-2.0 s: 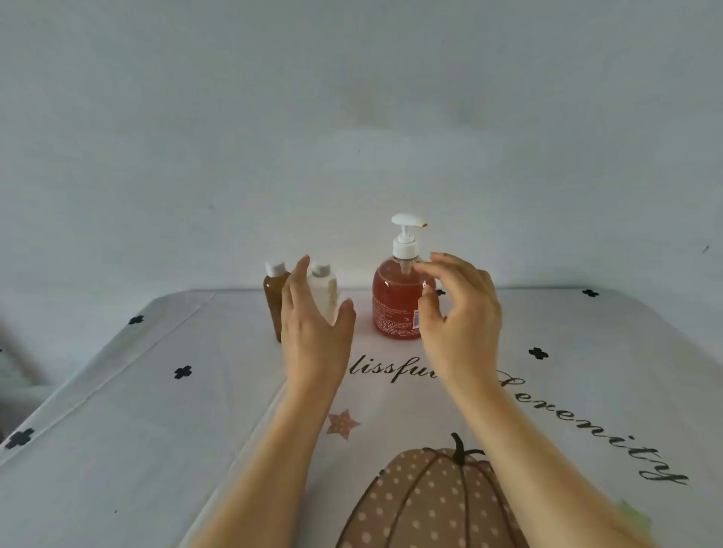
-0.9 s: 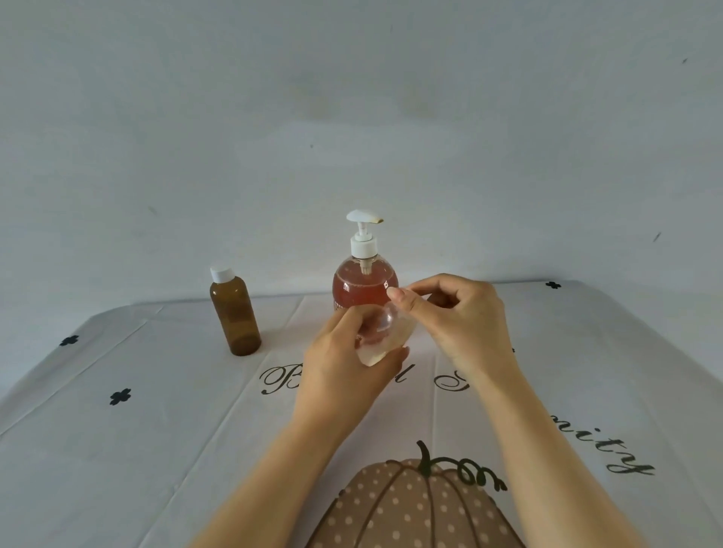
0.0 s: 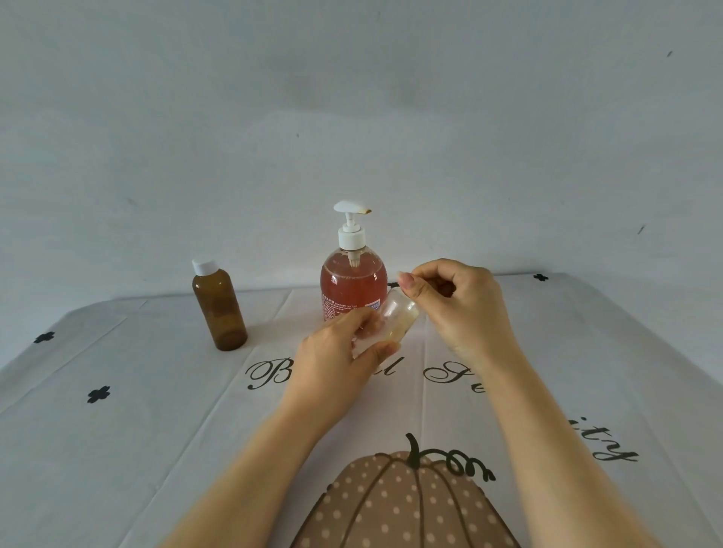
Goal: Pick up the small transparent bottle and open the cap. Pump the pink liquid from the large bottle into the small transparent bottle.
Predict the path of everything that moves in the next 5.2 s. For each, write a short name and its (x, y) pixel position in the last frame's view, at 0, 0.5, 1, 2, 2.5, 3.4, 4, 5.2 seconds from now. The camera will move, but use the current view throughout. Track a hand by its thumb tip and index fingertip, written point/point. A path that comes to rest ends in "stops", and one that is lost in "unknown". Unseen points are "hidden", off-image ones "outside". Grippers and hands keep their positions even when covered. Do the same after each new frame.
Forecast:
small transparent bottle: (387, 322) (382, 319) (380, 320) (380, 320) (381, 321) (381, 321) (377, 316) (410, 296)
left hand: (393, 341)/(383, 320) (389, 339)/(373, 315) (387, 335)/(370, 313) (381, 334)/(365, 313) (380, 337)/(366, 312) (380, 337)/(366, 312) (380, 332)/(363, 313) (363, 306)/(334, 246)
right hand: (398, 272)/(405, 287) (392, 273)/(395, 271) (394, 270)/(406, 252) (394, 279)/(407, 260) (395, 287)/(405, 256) (400, 281)/(402, 286) (428, 320)/(434, 316) (395, 288)/(407, 273)

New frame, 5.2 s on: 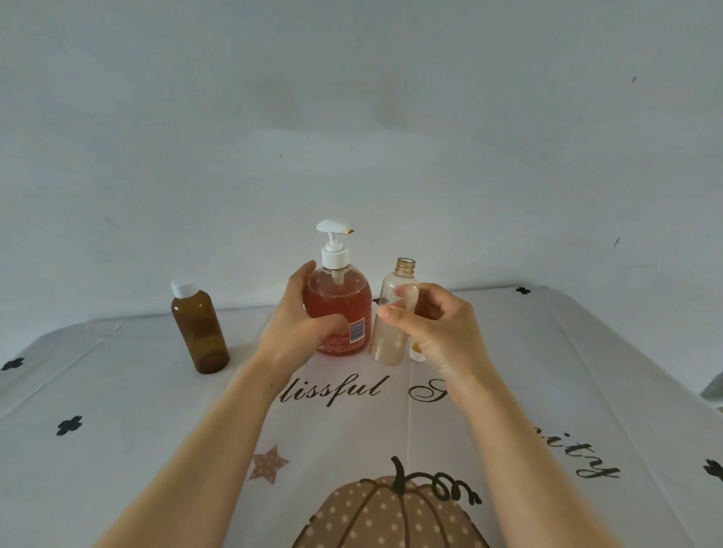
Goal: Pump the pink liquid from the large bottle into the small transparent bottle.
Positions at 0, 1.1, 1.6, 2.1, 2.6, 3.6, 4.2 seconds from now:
small transparent bottle: (394, 315) (377, 299) (374, 296) (375, 300) (374, 294) (369, 310) (372, 299)
large pump bottle of pink liquid: (338, 306) (317, 346) stops
left hand: (348, 325)/(318, 264) (354, 332)/(314, 287) (320, 218)/(340, 204) (316, 268)/(351, 244) (311, 253)/(350, 236) (312, 249)/(337, 233) (306, 238)/(326, 219)
right hand: (378, 307)/(391, 291) (351, 312)/(368, 269) (347, 302)/(371, 253) (344, 307)/(367, 261) (344, 304)/(368, 257) (378, 267)/(359, 278) (372, 294)/(365, 279)

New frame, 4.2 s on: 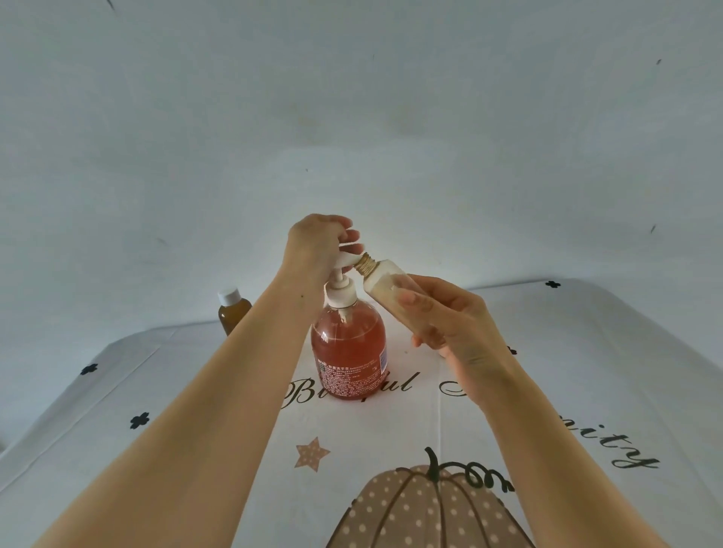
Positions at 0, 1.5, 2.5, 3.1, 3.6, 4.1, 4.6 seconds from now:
small transparent bottle: (399, 299) (400, 314) (394, 309) (388, 315) (392, 304) (390, 320) (389, 308)
left hand: (334, 245)/(352, 227) (335, 264)/(341, 271) (335, 262)/(341, 270) (336, 261)/(342, 264) (339, 251)/(344, 258) (338, 262)/(343, 270) (343, 225)/(346, 239)
right hand: (398, 294)/(391, 281) (386, 311)/(385, 295) (370, 313)/(388, 280) (371, 311)/(376, 288) (370, 301)/(386, 268) (375, 314)/(373, 291) (373, 302)/(381, 272)

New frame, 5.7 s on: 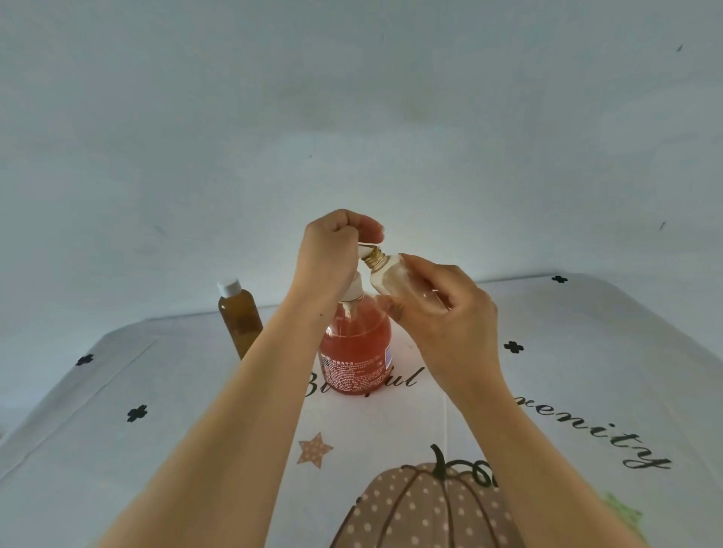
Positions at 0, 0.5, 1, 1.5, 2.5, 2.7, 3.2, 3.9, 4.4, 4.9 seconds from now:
left hand: (344, 243)/(381, 230) (346, 259)/(383, 252) (343, 248)/(379, 236) (346, 257)/(377, 250) (346, 255)/(373, 241) (340, 242)/(369, 228) (345, 244)/(371, 229) (342, 245)/(370, 228) (343, 249)/(375, 237) (343, 242)/(375, 235)

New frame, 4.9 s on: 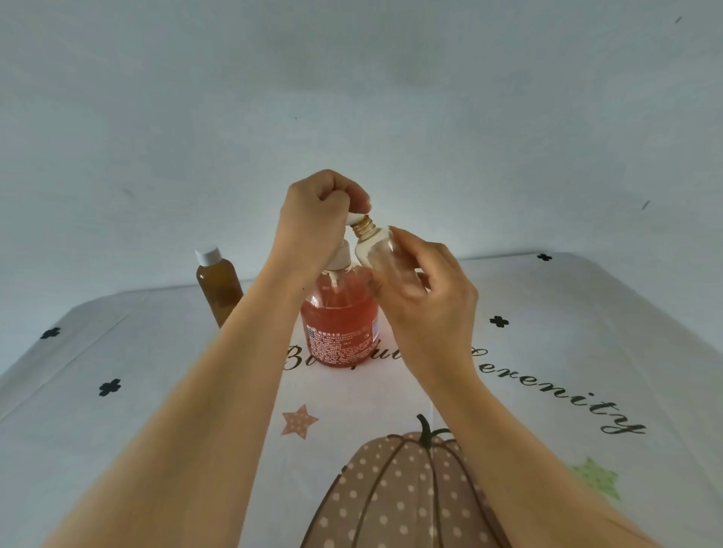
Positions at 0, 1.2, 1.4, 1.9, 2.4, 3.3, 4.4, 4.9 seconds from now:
left hand: (331, 208)/(365, 202) (337, 217)/(367, 206) (337, 215)/(365, 208) (336, 227)/(369, 225) (335, 217)/(365, 209) (337, 223)/(366, 226) (336, 224)/(367, 221) (333, 210)/(361, 201)

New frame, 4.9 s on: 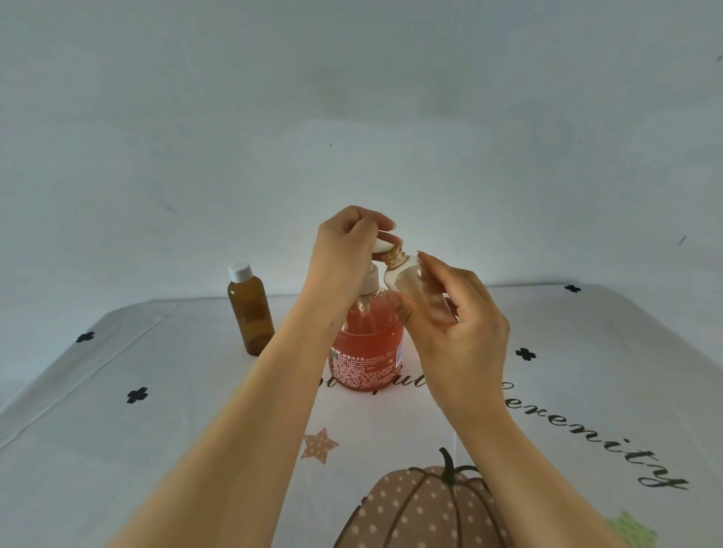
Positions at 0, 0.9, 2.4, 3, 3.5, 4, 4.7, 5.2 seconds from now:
left hand: (364, 235)/(392, 227) (367, 235)/(396, 236) (367, 239)/(392, 234) (368, 234)/(392, 227) (370, 244)/(406, 245) (363, 238)/(396, 227) (367, 245)/(403, 250) (373, 226)/(398, 215)
right hand: (393, 290)/(422, 253) (392, 291)/(424, 251) (391, 322)/(413, 239) (401, 314)/(429, 281) (413, 322)/(431, 284) (405, 309)/(433, 276) (405, 315)/(432, 286) (403, 305)/(435, 273)

